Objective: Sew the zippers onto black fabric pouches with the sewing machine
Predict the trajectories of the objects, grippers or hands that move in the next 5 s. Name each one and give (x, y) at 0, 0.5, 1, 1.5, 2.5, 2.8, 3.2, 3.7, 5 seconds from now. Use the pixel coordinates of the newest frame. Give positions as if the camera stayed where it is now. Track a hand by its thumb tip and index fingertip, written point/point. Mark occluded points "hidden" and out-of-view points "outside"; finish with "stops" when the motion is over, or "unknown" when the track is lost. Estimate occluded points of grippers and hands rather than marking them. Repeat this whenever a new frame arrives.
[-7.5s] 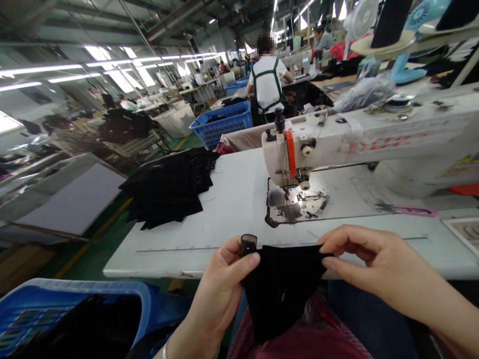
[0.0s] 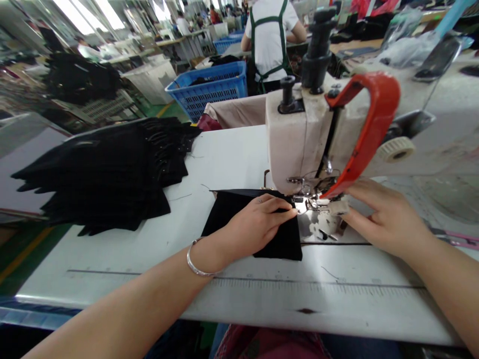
black fabric pouch with zipper: (253, 223) (252, 222) (253, 219) (252, 220) (251, 206) (257, 206) stops
left hand: (281, 222)/(300, 216) (296, 268)/(296, 226) (278, 235)/(297, 226) (293, 240)/(303, 228) (269, 222)/(285, 203) (220, 209)/(240, 201) (249, 208)/(259, 203) (294, 242)/(298, 230) (294, 237)/(301, 238)
right hand: (338, 206)/(326, 199) (316, 210)/(322, 205) (312, 250)/(299, 242) (309, 265)/(302, 261) (301, 231)/(295, 227) (302, 233)/(301, 228) (301, 230)/(296, 226) (309, 243)/(303, 237) (318, 245)/(309, 248)

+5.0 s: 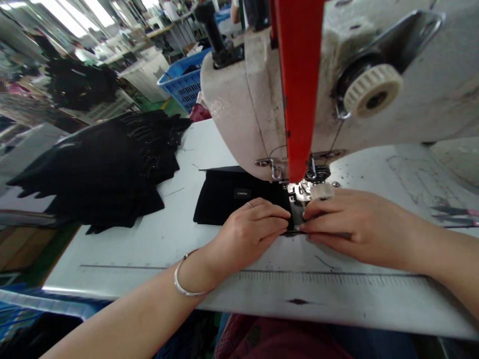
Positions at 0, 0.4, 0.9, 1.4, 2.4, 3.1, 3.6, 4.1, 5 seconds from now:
black fabric pouch with zipper: (243, 198) (243, 199) (241, 196) (238, 176) (236, 173) (228, 180) (259, 263) (260, 257) (262, 247)
left hand: (284, 228)/(292, 228) (281, 228)/(292, 229) (280, 235)/(292, 231) (273, 200)/(285, 202) (272, 190)/(284, 194) (272, 185)/(282, 186) (273, 214)/(289, 207) (285, 233)/(288, 209) (288, 309)/(306, 304)
right hand: (310, 235)/(302, 238) (312, 232)/(302, 234) (307, 233)/(292, 230) (301, 218)/(290, 206) (301, 216)/(290, 204) (301, 218)/(291, 207) (311, 225)/(291, 221) (309, 223)/(289, 218) (315, 323)/(304, 312)

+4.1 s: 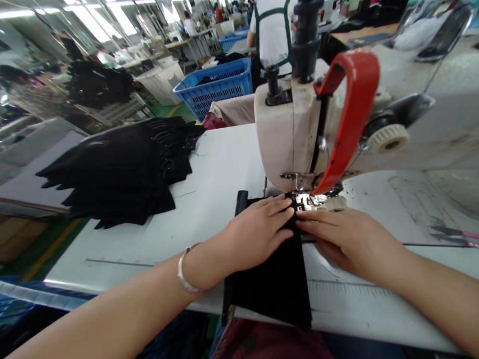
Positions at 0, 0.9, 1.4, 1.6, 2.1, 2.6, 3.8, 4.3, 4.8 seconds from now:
black fabric pouch with zipper: (268, 261) (272, 251) (272, 251) (272, 251) (273, 250) (273, 249) (268, 209) (266, 192) (261, 179)
left hand: (293, 240)/(296, 217) (296, 313)/(313, 309) (302, 327)/(315, 321) (299, 329)/(316, 322) (298, 328)/(312, 318) (298, 336)/(313, 325) (287, 269)/(299, 265) (288, 231)/(294, 229) (287, 201)/(291, 203)
right hand: (316, 232)/(297, 226) (321, 328)/(310, 318) (328, 338)/(315, 335) (335, 345)/(319, 341) (332, 338)/(319, 328) (329, 340)/(318, 333) (311, 277)/(297, 272) (304, 244)/(295, 235) (306, 220)/(296, 209)

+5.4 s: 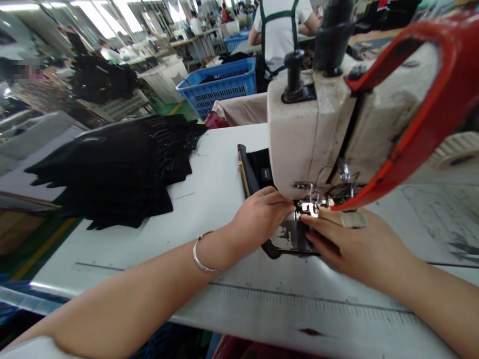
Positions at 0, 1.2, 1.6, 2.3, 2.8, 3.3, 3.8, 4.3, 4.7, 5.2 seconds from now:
black fabric pouch with zipper: (263, 182) (265, 252) (266, 252) (266, 241) (260, 232) (260, 228) (259, 228) (259, 222) (259, 207) (259, 193)
left hand: (293, 207)/(296, 212) (289, 232)/(303, 220) (287, 232)/(304, 219) (284, 222)/(301, 217) (304, 264)/(306, 245) (297, 261)/(304, 239) (302, 271)/(308, 244) (304, 257)/(309, 236) (302, 235)/(305, 220) (291, 230)/(295, 214)
right hand: (312, 231)/(304, 220) (322, 248)/(305, 240) (320, 250)/(306, 239) (330, 242)/(304, 227) (329, 239)/(315, 236) (318, 249)/(312, 246) (326, 247)/(315, 247) (325, 245)/(308, 235) (326, 236)/(305, 221) (327, 221)/(327, 218)

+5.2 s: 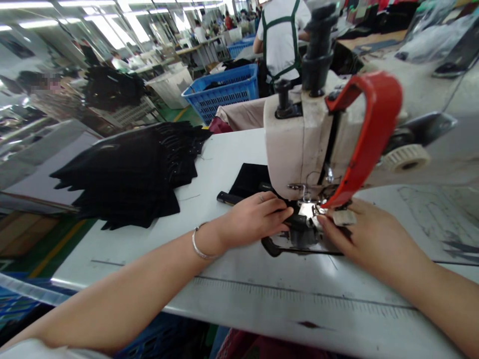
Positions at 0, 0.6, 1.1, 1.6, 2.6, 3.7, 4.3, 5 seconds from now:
left hand: (291, 230)/(295, 214) (300, 232)/(303, 228) (297, 227)/(300, 222) (302, 226)/(302, 220) (297, 229)/(304, 228) (300, 225)/(302, 227) (299, 216)/(299, 222) (298, 212)/(298, 218)
right hand: (325, 221)/(325, 218) (328, 223)/(320, 227) (312, 226)/(310, 222) (313, 226)/(304, 217) (313, 228)/(309, 226) (314, 226)/(312, 230) (314, 218)/(308, 221) (312, 215)/(307, 216)

